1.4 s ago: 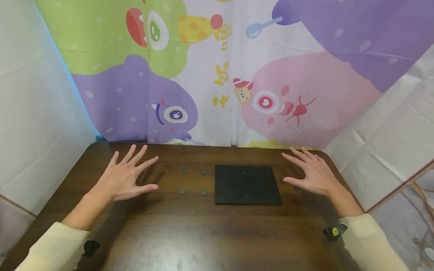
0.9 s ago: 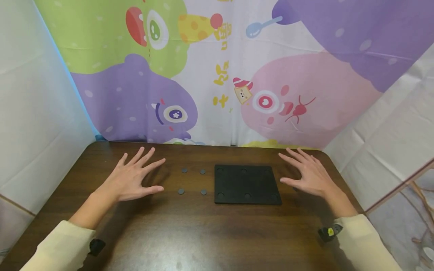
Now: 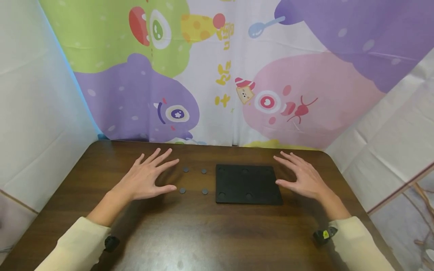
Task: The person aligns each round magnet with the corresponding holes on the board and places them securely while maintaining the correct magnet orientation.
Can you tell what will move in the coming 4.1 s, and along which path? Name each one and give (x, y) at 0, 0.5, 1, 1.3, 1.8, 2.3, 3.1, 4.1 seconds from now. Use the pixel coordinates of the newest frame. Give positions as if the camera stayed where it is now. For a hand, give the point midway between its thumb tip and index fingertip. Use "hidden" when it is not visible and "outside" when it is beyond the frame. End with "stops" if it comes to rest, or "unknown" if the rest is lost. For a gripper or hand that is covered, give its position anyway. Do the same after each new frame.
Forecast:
left hand: (178, 171) (183, 172) (190, 174) (194, 175) (199, 178) (203, 180) (205, 183) (207, 187)
right hand: (271, 168) (266, 170) (266, 171) (265, 172) (264, 175) (263, 179) (261, 182) (260, 184)

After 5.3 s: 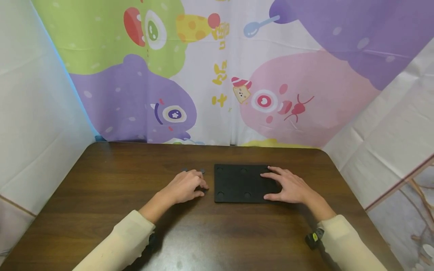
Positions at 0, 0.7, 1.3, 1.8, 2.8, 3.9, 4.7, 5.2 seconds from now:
round gray magnet: (203, 191) (203, 191) (203, 190) (204, 188) (210, 185) (219, 187) (220, 194) (220, 195)
left hand: (205, 190) (205, 191) (205, 190) (205, 187) (210, 184) (219, 187) (219, 193) (219, 194)

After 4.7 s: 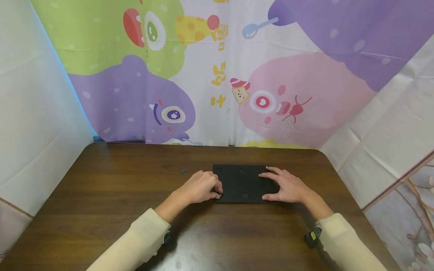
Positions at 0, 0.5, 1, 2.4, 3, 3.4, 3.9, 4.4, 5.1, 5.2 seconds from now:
left hand: (218, 193) (218, 194) (218, 194) (215, 183) (206, 179) (200, 179) (194, 181) (188, 180) (186, 181) (186, 183)

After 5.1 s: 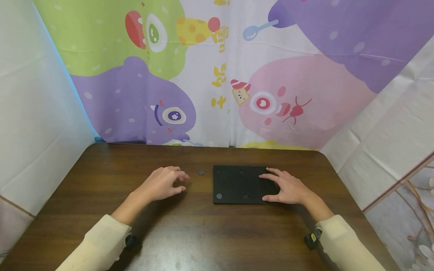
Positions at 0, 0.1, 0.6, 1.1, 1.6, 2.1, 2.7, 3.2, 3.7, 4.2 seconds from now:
round gray magnet: hidden hidden (180, 192) (180, 192) (180, 191) (181, 191) (182, 187) (185, 183) (190, 182) (196, 181)
left hand: (186, 182) (186, 183) (184, 188) (183, 190) (183, 191) (184, 191) (185, 187) (186, 182) (190, 182) (196, 180)

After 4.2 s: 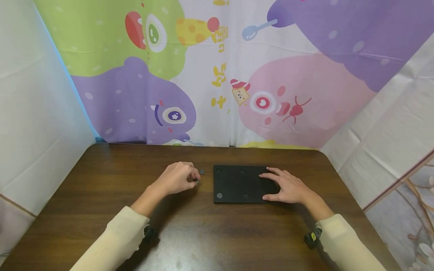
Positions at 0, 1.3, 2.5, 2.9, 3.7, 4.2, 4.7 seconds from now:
round gray magnet: (196, 181) (206, 178) (214, 172) (215, 170) (215, 167) stops
left hand: (196, 180) (206, 176) (212, 172) (214, 170) (215, 166) stops

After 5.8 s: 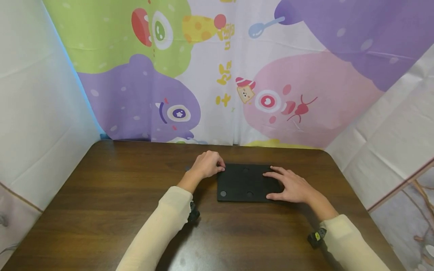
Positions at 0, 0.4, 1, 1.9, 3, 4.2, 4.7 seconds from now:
left hand: (222, 167) (222, 168) (222, 166) (216, 164) (208, 167) (206, 169) (205, 170)

